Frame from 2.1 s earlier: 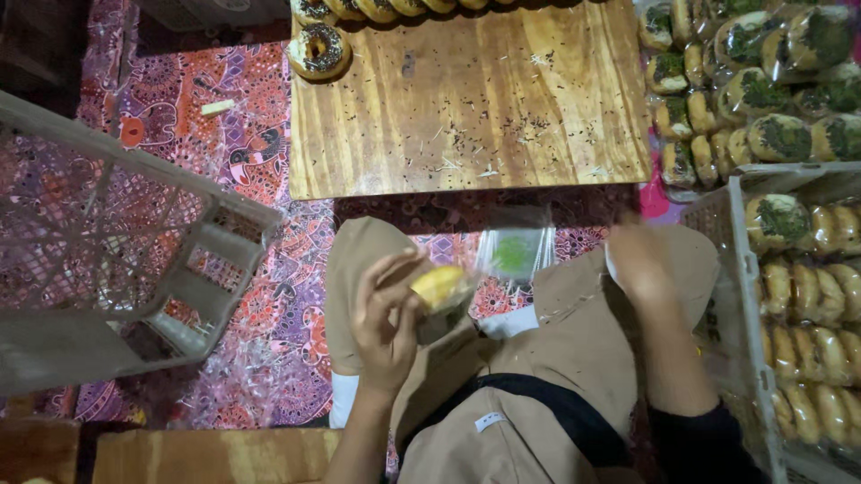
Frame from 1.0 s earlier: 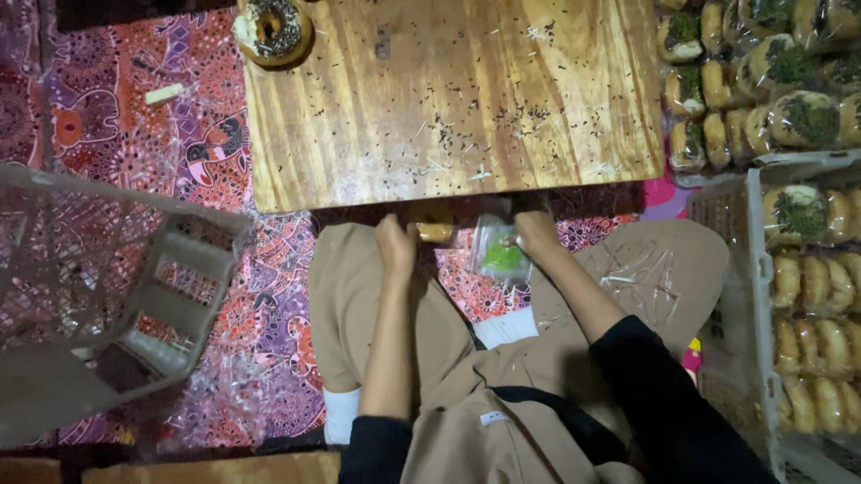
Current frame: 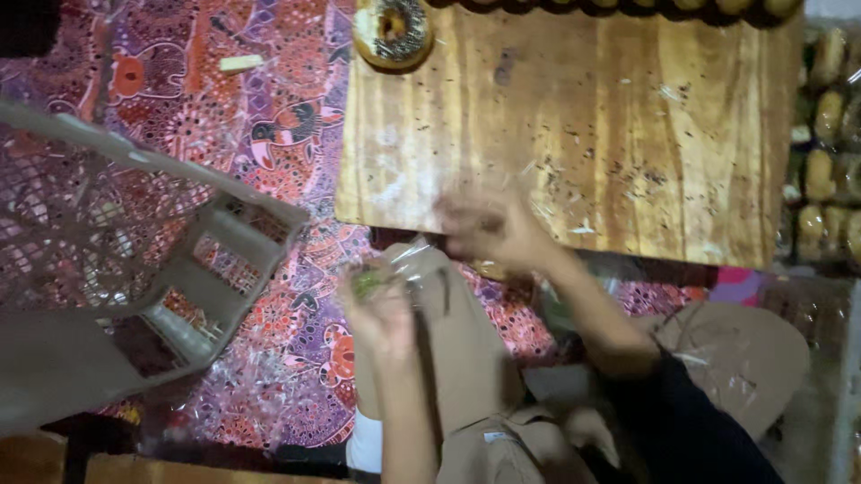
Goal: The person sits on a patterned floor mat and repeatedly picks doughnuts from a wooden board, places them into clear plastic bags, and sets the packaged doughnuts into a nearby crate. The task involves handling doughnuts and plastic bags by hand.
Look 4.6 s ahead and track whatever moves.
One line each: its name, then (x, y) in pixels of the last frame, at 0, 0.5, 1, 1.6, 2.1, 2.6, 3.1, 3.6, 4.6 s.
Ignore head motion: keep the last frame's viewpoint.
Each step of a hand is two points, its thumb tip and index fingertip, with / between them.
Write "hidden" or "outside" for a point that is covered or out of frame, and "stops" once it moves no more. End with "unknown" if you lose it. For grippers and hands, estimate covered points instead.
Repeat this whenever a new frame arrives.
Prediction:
doughnut with chocolate sprinkles and white topping: (393, 32) (449, 114) (537, 161) (596, 416) (570, 444) (535, 435) outside outside (513, 464)
clear plastic bag with green logo: (386, 280) (376, 328) (372, 304) (417, 324) (508, 389) (513, 395) outside outside (508, 458)
left hand: (340, 269)/(351, 256) (330, 316)/(340, 296) (316, 307)/(348, 266) (360, 333)/(388, 285) (501, 428)/(511, 319) (525, 395)/(540, 305) outside/(628, 467) outside (449, 375)/(456, 381)
right hand: (450, 244)/(439, 199) (440, 156)/(461, 55) (509, 198)/(584, 100) (572, 417)/(673, 304) (521, 431)/(647, 351) (610, 446)/(657, 380) outside/(744, 470) outside (548, 416)/(537, 400)

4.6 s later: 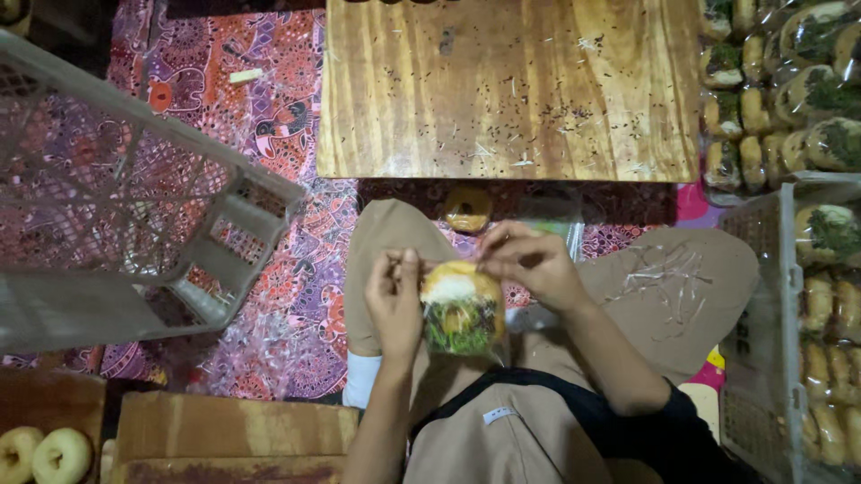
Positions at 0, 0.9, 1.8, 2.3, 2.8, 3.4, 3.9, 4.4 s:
doughnut with chocolate sprinkles and white topping: (461, 307) (448, 223) (468, 210) stops
doughnut with chocolate sprinkles and white topping: hidden hidden hidden hidden hidden (569, 121) (457, 247) (443, 271)
clear plastic bag with green logo: (461, 312) (447, 226) (467, 214) stops
clear plastic bag with green logo: hidden (535, 248) (580, 233) (390, 246) (346, 264) (406, 236) (450, 245) (446, 265)
left hand: (411, 253)/(419, 262) (426, 233)/(421, 236) (594, 264)/(593, 229) (358, 224)/(372, 220) (310, 247)/(316, 243) (375, 231)/(395, 216) (423, 248)/(425, 204) (429, 272)/(436, 259)
right hand: (488, 270)/(480, 264) (544, 228)/(556, 228) (569, 274)/(566, 252) (606, 39)/(630, 30) unknown

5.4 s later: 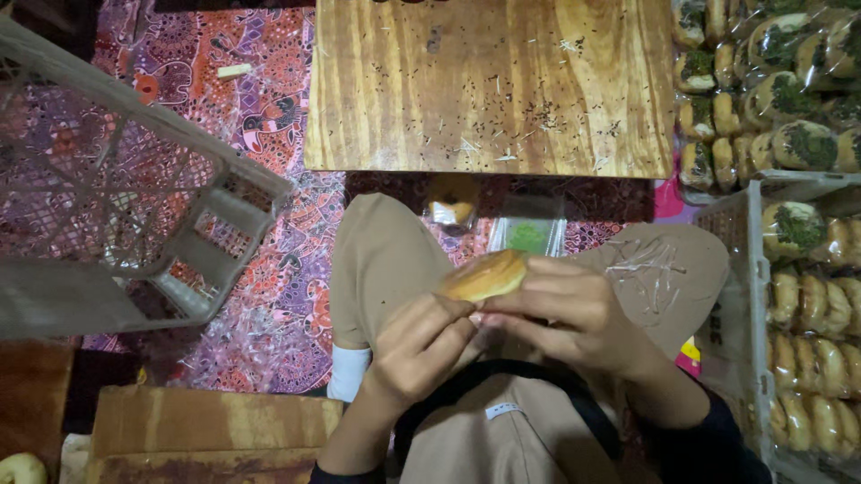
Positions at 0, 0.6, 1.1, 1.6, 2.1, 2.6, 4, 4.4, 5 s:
doughnut with chocolate sprinkles and white topping: (484, 277) (436, 321) (394, 242) (395, 321) (395, 268) (413, 265) hidden (400, 254) (400, 254)
doughnut with chocolate sprinkles and white topping: hidden hidden hidden hidden hidden hidden outside (615, 104) (504, 205)
clear plastic bag with green logo: (482, 282) (439, 326) (396, 244) (397, 322) (397, 269) (417, 263) hidden (401, 256) (401, 256)
clear plastic bag with green logo: hidden hidden hidden hidden hidden (526, 247) (423, 201) (384, 213) (414, 217)
left hand: (487, 331)/(471, 320) (393, 279)/(399, 285) (352, 240)/(349, 241) (334, 291)/(331, 294) (369, 281)/(365, 289) (421, 274)/(400, 241) (360, 185)/(380, 179) (325, 199)/(345, 192) (368, 205)/(392, 185)
right hand: (510, 320)/(501, 300) (541, 260)/(532, 215) (443, 219)/(441, 218) (402, 290)/(392, 265) (429, 270)/(430, 272) (551, 220)/(560, 212) outside (608, 122)/(669, 42) (504, 233)/(578, 139)

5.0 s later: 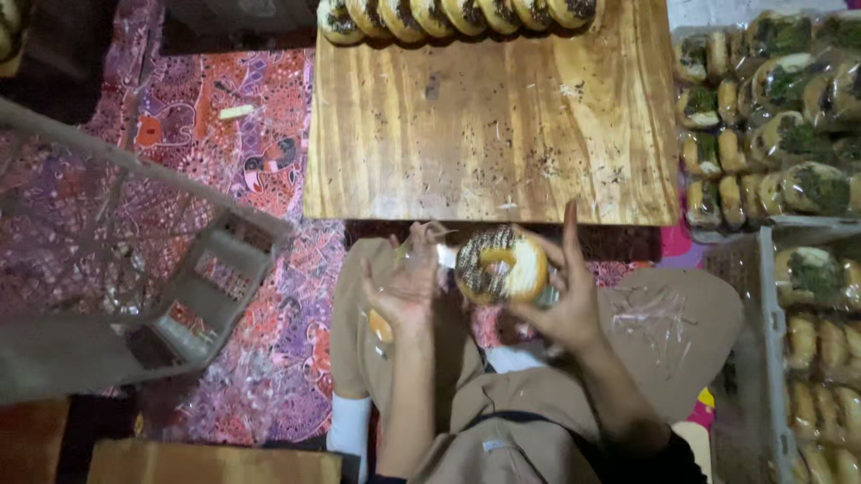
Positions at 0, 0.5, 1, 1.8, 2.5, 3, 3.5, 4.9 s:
doughnut with chocolate sprinkles and white topping: (454, 247) (454, 247) (454, 247) (454, 247) (454, 247) (454, 247) (461, 251) (388, 331)
doughnut with chocolate sprinkles and white topping: (502, 266) (446, 270) (477, 326) (477, 370) (390, 339) (411, 393) (416, 384) (416, 384)
clear plastic bag with green logo: (453, 251) (453, 251) (453, 251) (453, 251) (453, 251) (453, 251) (460, 254) (385, 328)
clear plastic bag with green logo: (410, 272) (435, 268) (474, 329) (476, 378) (393, 343) (412, 394) (418, 388) (418, 388)
left hand: (364, 260)/(389, 236) (429, 283)/(446, 227) (457, 310)/(449, 283) (461, 394)/(455, 382) (368, 391)/(364, 391) (392, 416)/(385, 417) (370, 383)/(359, 371) (336, 300)/(340, 305)
right hand: (501, 298)/(576, 206) (458, 315)/(485, 225) (502, 345)/(476, 309) (589, 304)/(597, 269) (446, 345)/(446, 344) (470, 326)/(471, 317) (493, 263)/(486, 253) (412, 274)/(409, 269)

